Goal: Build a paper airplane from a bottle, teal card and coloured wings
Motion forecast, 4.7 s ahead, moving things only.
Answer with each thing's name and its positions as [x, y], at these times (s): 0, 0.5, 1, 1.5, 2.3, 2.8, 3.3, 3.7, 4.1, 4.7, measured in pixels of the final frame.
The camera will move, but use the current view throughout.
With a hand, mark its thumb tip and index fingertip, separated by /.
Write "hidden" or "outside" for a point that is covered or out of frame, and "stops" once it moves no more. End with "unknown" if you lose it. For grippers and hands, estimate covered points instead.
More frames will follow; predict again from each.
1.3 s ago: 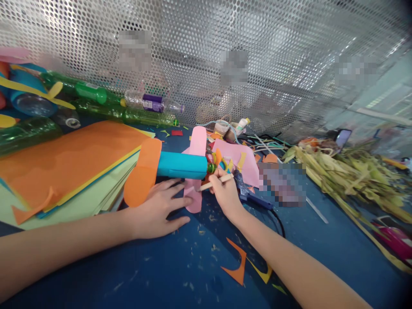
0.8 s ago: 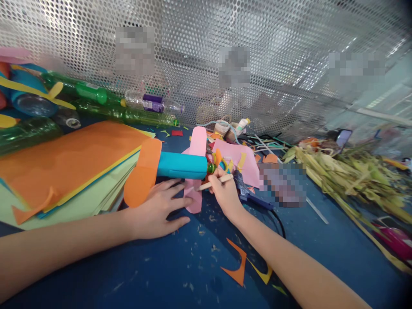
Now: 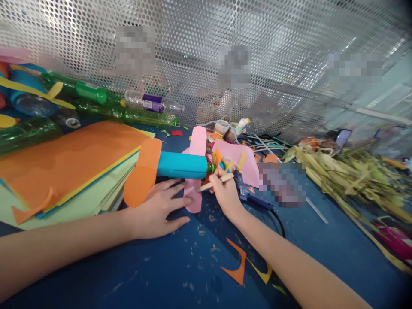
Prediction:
left hand: [187, 218]/[193, 203] [187, 218]/[193, 203] [188, 217]/[193, 203] [188, 217]/[193, 203] [187, 217]/[193, 203] [187, 217]/[193, 203] [187, 217]/[192, 203] [188, 217]/[193, 203] [187, 217]/[193, 203] [186, 217]/[196, 194]
right hand: [211, 176]/[216, 184] [210, 177]/[215, 184] [210, 177]/[215, 185] [211, 176]/[216, 184] [209, 175]/[215, 184] [211, 176]/[216, 184] [210, 176]/[216, 183] [209, 176]/[214, 183] [210, 176]/[216, 184] [221, 170]/[222, 183]

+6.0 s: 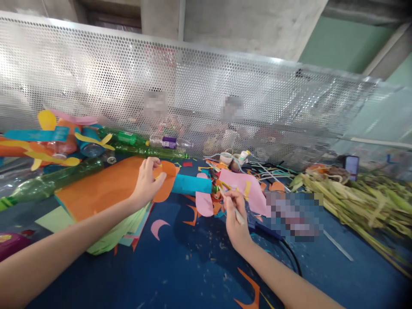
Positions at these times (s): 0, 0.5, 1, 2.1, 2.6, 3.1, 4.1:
teal bottle airplane with pink wings and orange tail: [192, 185] [193, 184] [192, 188] [198, 182] [208, 187] [218, 197] [219, 198]
cream-white pen: [233, 209] [231, 206] [236, 212] [211, 242] [207, 236] [214, 223] [209, 222]
left hand: [162, 173]/[161, 166] [172, 180]/[167, 160] [172, 179]/[172, 167] [178, 180]/[174, 173] [184, 193]/[186, 176] [189, 198]/[191, 182] [188, 200]/[192, 184]
right hand: [228, 198]/[225, 197] [228, 198]/[225, 198] [231, 203]/[226, 202] [200, 244]/[197, 238] [199, 239]/[195, 233] [206, 217]/[205, 216] [201, 215]/[201, 220]

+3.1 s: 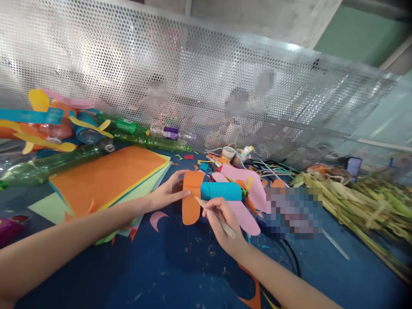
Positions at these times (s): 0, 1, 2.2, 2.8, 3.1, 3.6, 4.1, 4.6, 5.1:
cream-white pen: [216, 218] [210, 216] [214, 215] [207, 221] [208, 217] [210, 213] [209, 211] [212, 216] [213, 217]
right hand: [208, 211]/[207, 211] [202, 209]/[202, 214] [207, 206]/[210, 214] [200, 211]/[201, 220] [202, 209]/[202, 216] [203, 206]/[203, 210] [202, 205]/[202, 208] [206, 207]/[207, 214] [206, 208]/[206, 216]

